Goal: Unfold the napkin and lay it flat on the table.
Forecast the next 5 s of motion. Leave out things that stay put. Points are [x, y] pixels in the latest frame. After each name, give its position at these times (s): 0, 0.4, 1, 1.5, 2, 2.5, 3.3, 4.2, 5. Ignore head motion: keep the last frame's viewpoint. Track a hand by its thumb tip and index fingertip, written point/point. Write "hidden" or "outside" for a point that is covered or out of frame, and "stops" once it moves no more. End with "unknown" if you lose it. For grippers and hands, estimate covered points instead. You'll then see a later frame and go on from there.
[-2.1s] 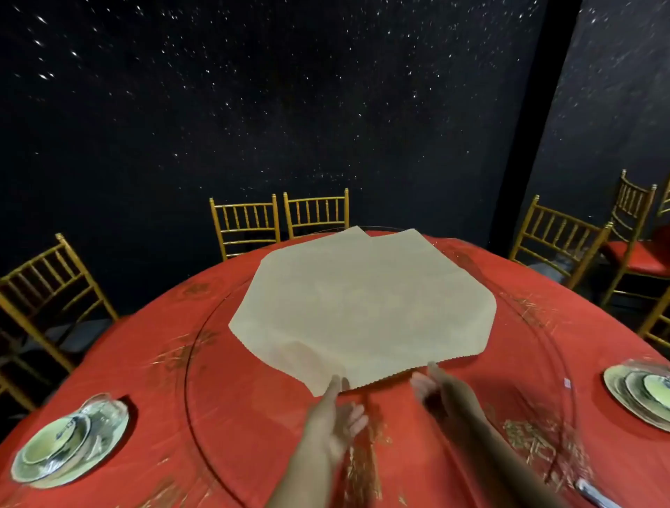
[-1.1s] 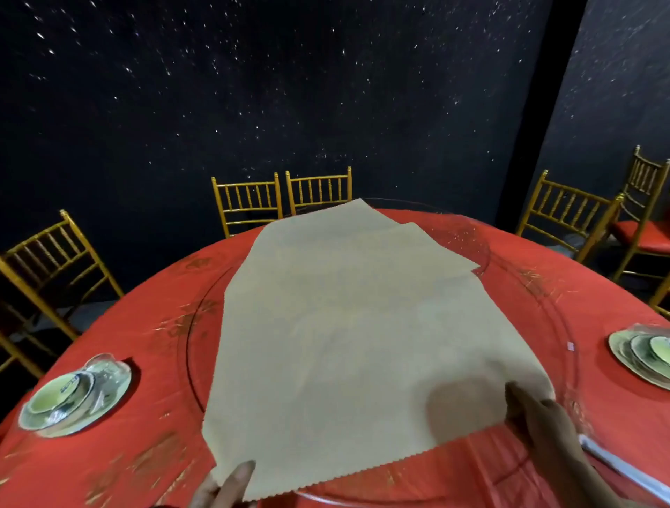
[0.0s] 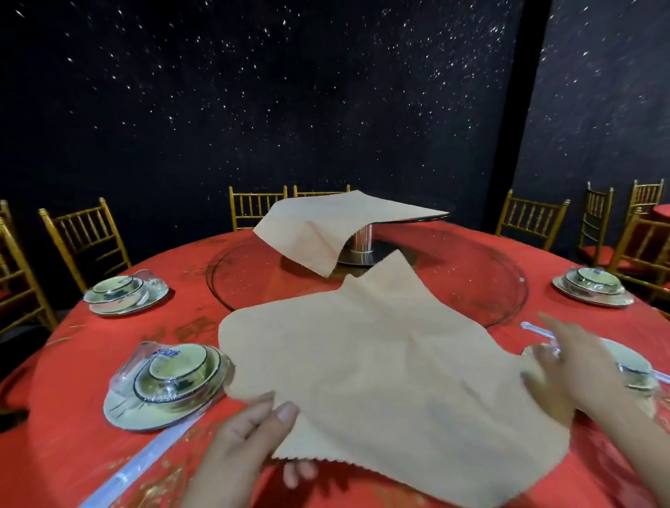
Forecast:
beige cloth napkin: [389, 372] [413, 369] [408, 427] [370, 404] [363, 385] [366, 368] [360, 384] [347, 424] [373, 447]
left hand: [329, 423]/[330, 421] [363, 405]/[354, 352] [308, 498]/[292, 484] [289, 362]/[276, 374] [300, 347]/[292, 351] [290, 355]/[272, 361] [226, 337]/[212, 359] [354, 467]/[335, 455] [355, 491]/[343, 424]
right hand: [518, 355]/[514, 334] [415, 440]/[384, 422] [509, 421]/[459, 379] [400, 315]/[403, 323] [392, 317]/[398, 317] [401, 279]/[400, 272] [421, 244]/[420, 248] [359, 348]/[362, 322] [564, 485]/[539, 409]

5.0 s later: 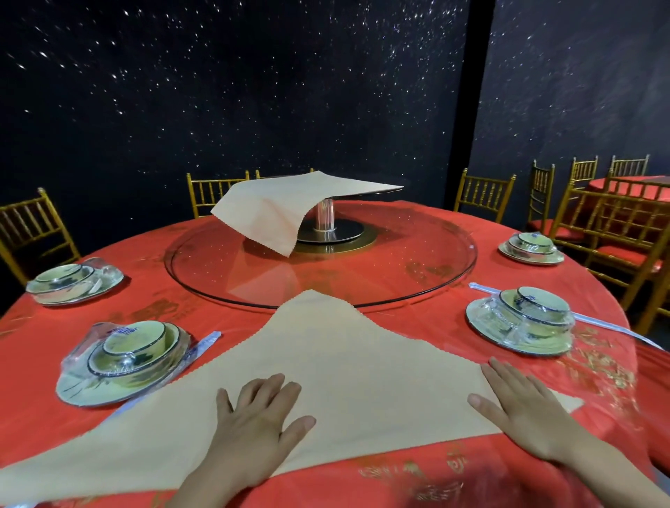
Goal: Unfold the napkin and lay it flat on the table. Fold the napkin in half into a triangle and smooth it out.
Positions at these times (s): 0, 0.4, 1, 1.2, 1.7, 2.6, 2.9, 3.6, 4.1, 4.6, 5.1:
beige cloth napkin: [330, 393] [314, 397] [294, 400] [282, 402] [285, 406] [316, 420] [323, 387] [319, 371] [316, 366] [292, 399] [292, 403]
left hand: [310, 424]/[304, 378] [304, 414]/[302, 383] [271, 421]/[271, 381] [141, 457]/[138, 408] [27, 475]/[1, 498] [284, 292]/[273, 294] [264, 326]/[252, 325] [247, 334]/[238, 335] [249, 337]/[239, 346] [211, 374]/[206, 377] [216, 407]/[205, 413]
right hand: [486, 397]/[477, 349] [355, 432]/[350, 363] [318, 422]/[309, 366] [316, 423]/[308, 367] [311, 427]/[309, 367] [263, 342]/[267, 333] [301, 315]/[295, 311] [311, 298]/[319, 295] [300, 295]/[305, 285] [259, 337]/[260, 316] [227, 350]/[238, 325]

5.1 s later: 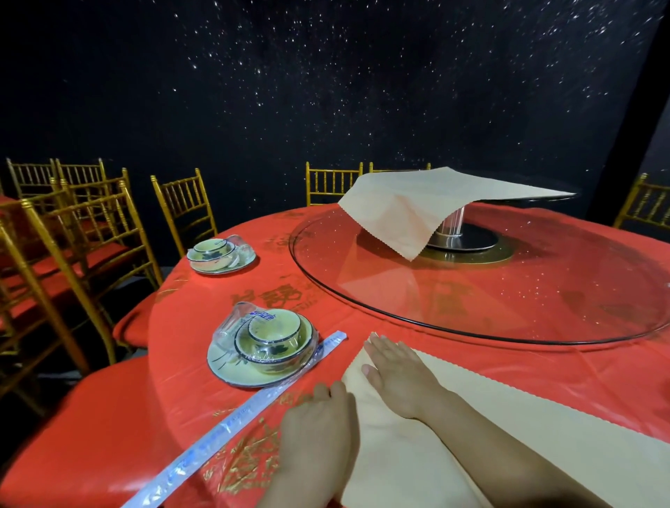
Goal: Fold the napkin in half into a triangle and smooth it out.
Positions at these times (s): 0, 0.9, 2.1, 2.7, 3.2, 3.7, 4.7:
beige cloth napkin: [429, 445] [485, 444] [490, 472] [497, 474] [436, 442] [425, 429] [417, 417]
left hand: [345, 421]/[335, 426] [394, 425]/[392, 395] [403, 444]/[396, 386] [396, 378]/[386, 363] [398, 360]/[385, 362] [387, 355]/[384, 359] [385, 359]/[385, 357]
right hand: [363, 362]/[365, 330] [381, 420]/[383, 377] outside outside [420, 357]/[421, 353] [397, 348]/[395, 340] [384, 326]/[384, 327]

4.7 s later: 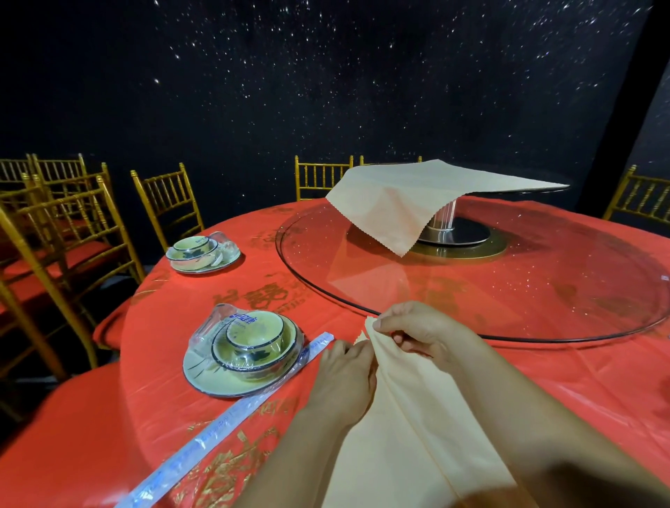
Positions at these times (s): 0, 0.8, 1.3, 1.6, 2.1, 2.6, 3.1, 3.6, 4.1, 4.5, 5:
beige cloth napkin: [408, 424] [407, 421] [410, 426] [410, 442] [413, 446] [414, 444] [411, 444] [423, 449] [407, 458] [425, 459] [429, 460]
left hand: [374, 364]/[375, 359] [375, 373]/[377, 382] [375, 378]/[378, 391] [371, 355]/[375, 353] [391, 364]/[372, 368] [373, 355]/[378, 343] [394, 356]/[384, 354] [393, 361]/[386, 355] [411, 379]/[388, 365] stops
right hand: [373, 328]/[372, 329] [380, 330]/[372, 326] [384, 330]/[370, 325] [397, 397]/[398, 378] [450, 438]/[420, 413] [453, 429]/[419, 412] [426, 435]/[397, 427] [485, 442]/[481, 366] [394, 497]/[405, 411] outside [498, 449]/[494, 365]

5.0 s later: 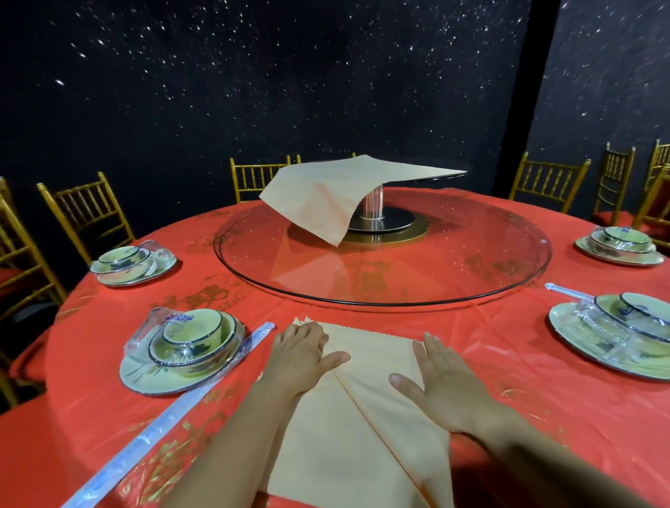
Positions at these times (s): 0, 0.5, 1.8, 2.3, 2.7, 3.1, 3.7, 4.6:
beige cloth napkin: [361, 411] [330, 398] [325, 392] [327, 392] [341, 387] [342, 362] [336, 385] [365, 374]
left hand: [346, 347]/[325, 339] [302, 321]/[311, 316] [312, 308]/[299, 321] [308, 310]/[295, 309] [316, 273]/[305, 280] [329, 198]/[317, 203] [298, 241]/[296, 244] [302, 308]/[305, 313]
right hand: [401, 381]/[410, 324] [324, 413]/[323, 343] [316, 390]/[326, 398] [316, 401]/[326, 412] [330, 296]/[328, 288] [324, 208]/[327, 207] [311, 238]/[307, 237] [416, 323]/[429, 338]

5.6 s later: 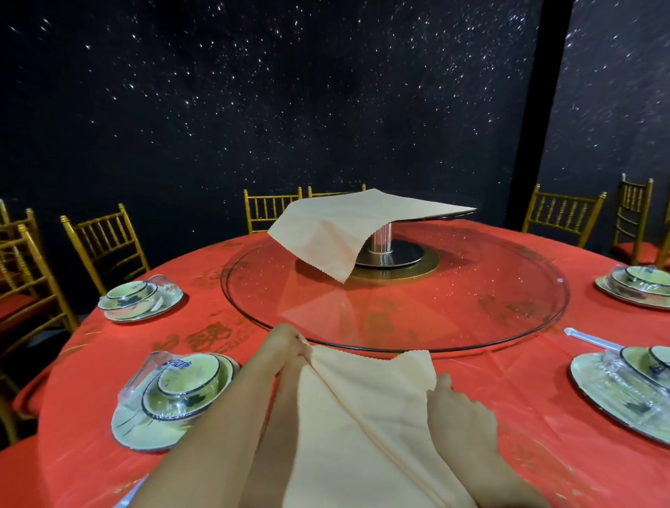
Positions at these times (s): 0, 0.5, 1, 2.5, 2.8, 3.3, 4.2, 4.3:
beige cloth napkin: [361, 429] [346, 439] [359, 433] [436, 459] [419, 468] [393, 439] [383, 436] [389, 439]
left hand: [307, 351]/[304, 346] [321, 318]/[315, 318] [349, 264]/[352, 266] [343, 178]/[333, 202] [384, 447]/[376, 432] outside/[415, 504] outside/[406, 451] [412, 498]/[408, 437]
right hand: [434, 392]/[438, 393] [365, 345]/[366, 330] [354, 265]/[348, 272] [408, 240]/[435, 259] [386, 329]/[406, 341] [383, 329]/[387, 334] [379, 433]/[377, 386] [404, 464]/[383, 402]

